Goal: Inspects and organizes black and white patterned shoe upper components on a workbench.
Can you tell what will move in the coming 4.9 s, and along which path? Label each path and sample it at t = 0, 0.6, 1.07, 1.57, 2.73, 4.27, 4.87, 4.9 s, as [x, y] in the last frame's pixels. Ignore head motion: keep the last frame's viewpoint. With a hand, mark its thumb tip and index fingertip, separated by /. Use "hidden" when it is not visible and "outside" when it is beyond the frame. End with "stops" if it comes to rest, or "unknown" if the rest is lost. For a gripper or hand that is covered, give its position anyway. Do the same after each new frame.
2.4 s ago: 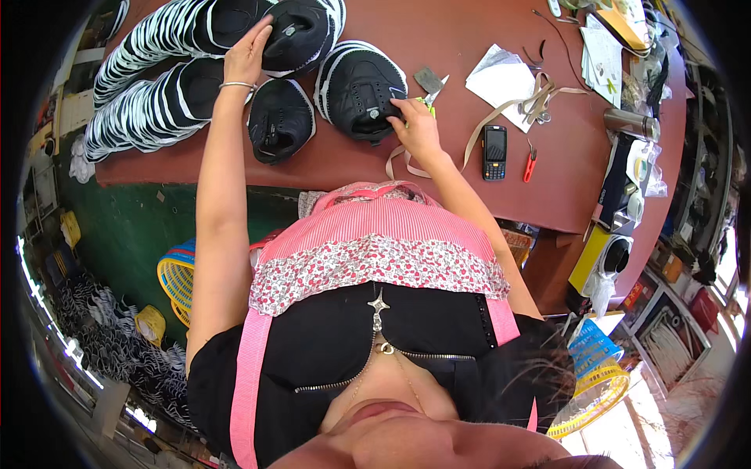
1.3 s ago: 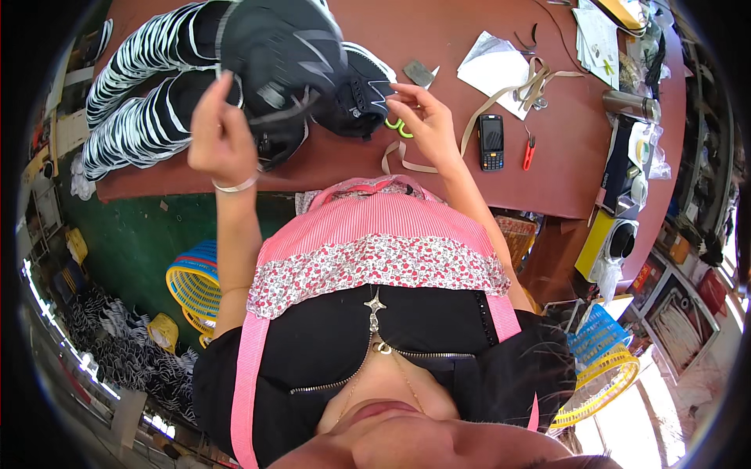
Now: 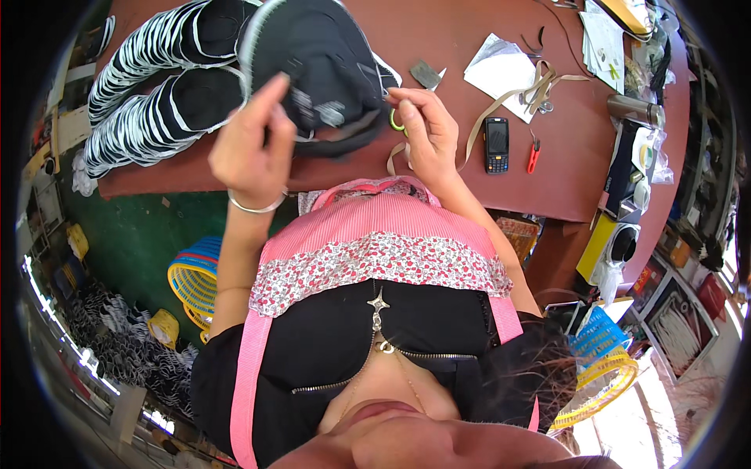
black shoe upper with white edging: [311, 76] [276, 33] [268, 36] [268, 36] [283, 30] [289, 25] [300, 35] [297, 36]
black shoe upper with N logo: [359, 91] [359, 91] [353, 98] [362, 107] [357, 115] stops
green-handled scissors: [405, 115] [415, 104] stops
left hand: [272, 98]/[276, 76] [262, 62]/[258, 49] [321, 105]/[319, 91] [328, 115]/[330, 97] [280, 50]/[244, 30] [272, 57]/[264, 30] [285, 67]/[285, 35] [284, 68]/[285, 34]
right hand: [400, 104]/[398, 93] [396, 113]/[399, 102] [387, 93]/[389, 91] [406, 107]/[404, 106] [442, 75]/[444, 76] [334, 50]/[331, 55] [336, 41]/[326, 44] [335, 43]/[326, 45]

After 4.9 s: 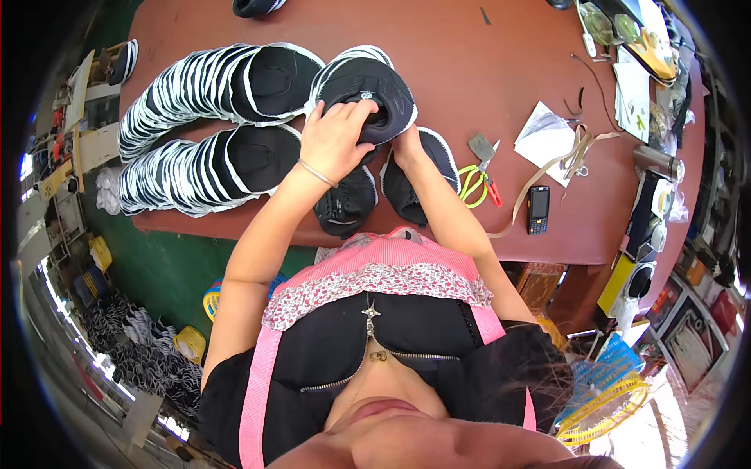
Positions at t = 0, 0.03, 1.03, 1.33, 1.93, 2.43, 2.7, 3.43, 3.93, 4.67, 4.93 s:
small bunch of nested black shoe uppers: [361, 96] [360, 96] [351, 82] [351, 65] [398, 87] [410, 98] [447, 98] [447, 101] [441, 93] [429, 101] [427, 96]
red thread snips: [493, 192] [493, 192] [493, 192] [493, 192] [493, 192] [493, 192] [493, 192] [509, 185] [468, 123] [512, 166] [512, 166]
small gray block: [481, 147] [481, 147] [481, 147] [481, 147] [481, 147] [481, 147] [481, 147] [481, 147] [482, 142] [484, 135] [434, 116]
left hand: [363, 144]/[364, 113] [362, 144]/[365, 110] [264, 59]/[280, 76] [265, 55]/[290, 59] [327, 94]/[311, 77] [380, 131]/[381, 96] [420, 131]/[416, 91] [452, 137]/[434, 101] [448, 140]/[433, 107] [419, 142]/[398, 119] [411, 136]/[402, 119]
right hand: [398, 103]/[385, 101] [396, 104]/[384, 102] [337, 80]/[361, 67] [345, 66]/[366, 56] [365, 92]/[388, 86] [423, 104]/[426, 93] [470, 151]/[481, 147] [508, 180]/[507, 174] [453, 115]/[467, 113] [474, 134]/[486, 129] [421, 117]/[436, 121]

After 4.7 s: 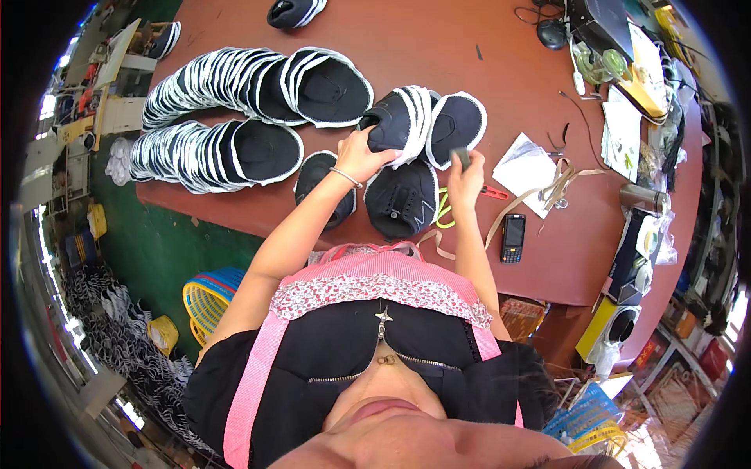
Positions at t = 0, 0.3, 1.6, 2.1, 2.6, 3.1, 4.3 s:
longer nested stack of black and white shoe uppers: [232, 80] [232, 80] [232, 80] [239, 75] [234, 72] [245, 79] [255, 96]
small bunch of nested black shoe uppers: [417, 124] [416, 122] [388, 101] [365, 84] [313, 90] [305, 88] [333, 109]
black shoe upper with N logo: [401, 197] [401, 197] [401, 197] [401, 197] [401, 197] [401, 197] [383, 182]
black shoe upper with white edging: [323, 188] [323, 188] [323, 188] [323, 188] [323, 188] [323, 188] [359, 189]
small gray block: [461, 157] [411, 130] [483, 186] [499, 197] stops
left hand: [397, 155]/[382, 134] [392, 150]/[386, 136] [346, 88]/[331, 82] [303, 79]/[310, 58] [286, 98]/[293, 77] [317, 148]/[317, 133] [343, 203]/[337, 189]
right hand: [453, 157]/[465, 153] [401, 132]/[415, 138] [470, 178]/[487, 176] [401, 112]/[411, 113] [327, 128]/[341, 105] [325, 123]/[330, 114] [352, 241]/[353, 212]

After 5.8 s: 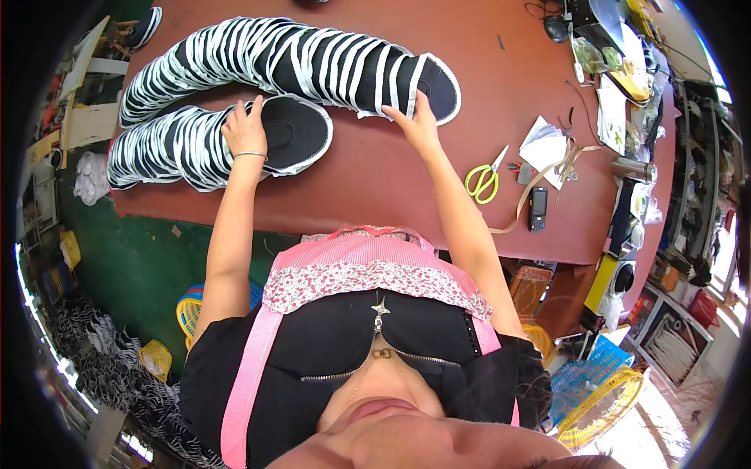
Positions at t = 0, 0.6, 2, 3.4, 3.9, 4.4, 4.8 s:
longer nested stack of black and white shoe uppers: [284, 59] [262, 54] [297, 42] [322, 39] [340, 42] stops
shorter nested row of black and white shoe uppers: [205, 147] [203, 146] [231, 141] [240, 136] stops
left hand: [250, 118]/[258, 94] [297, 138]/[295, 108] [307, 124]/[315, 113] [400, 116]/[410, 92] unknown
right hand: [383, 109]/[409, 88] [356, 86]/[364, 72] [449, 155]/[455, 151] [563, 144]/[568, 146] [561, 132]/[560, 130] [551, 126]/[553, 122] [555, 127]/[555, 125]

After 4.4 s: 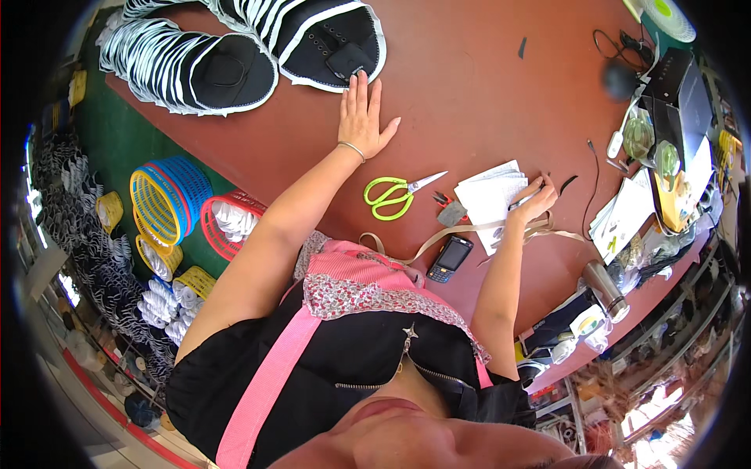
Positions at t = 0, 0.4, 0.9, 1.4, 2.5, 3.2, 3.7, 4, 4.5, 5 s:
pen: [527, 197] [539, 211] [520, 241] [508, 248] [503, 243] [507, 231] [503, 228] [493, 233] [492, 253] [502, 229]
right hand: [539, 179]/[544, 176] [543, 183]/[546, 181] [526, 205]/[523, 199] [516, 213]/[519, 205] [514, 209]/[518, 201] [516, 200]/[524, 193] [512, 197]/[520, 191] [505, 202]/[517, 193] [503, 218]/[507, 215] [506, 203]/[509, 194]

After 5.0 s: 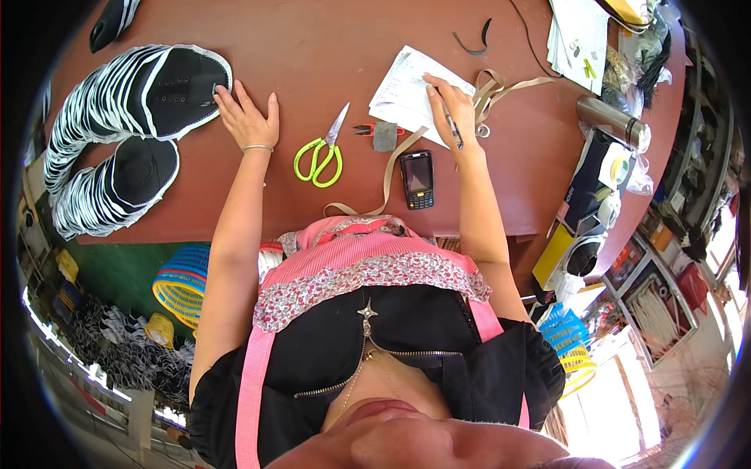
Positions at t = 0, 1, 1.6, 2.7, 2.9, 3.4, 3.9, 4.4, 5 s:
shorter nested row of black and white shoe uppers: [103, 197] [103, 197] [103, 197] [103, 197] [103, 197] [103, 197] [97, 200] [100, 179] [95, 182]
pen: [449, 118] [455, 94] [429, 54] hidden hidden hidden hidden hidden hidden
long tan strap: [399, 150] [399, 150] [412, 135] [375, 195] [325, 238] [203, 252] [181, 210] [161, 206] hidden
right hand: [431, 91]/[429, 81] [434, 73]/[436, 69] [481, 91]/[489, 89] [273, 274]/[270, 270] [237, 303]/[220, 298] [179, 245]/[177, 245] [149, 169]/[159, 161] [134, 172]/[136, 163] [157, 165]/[183, 161]

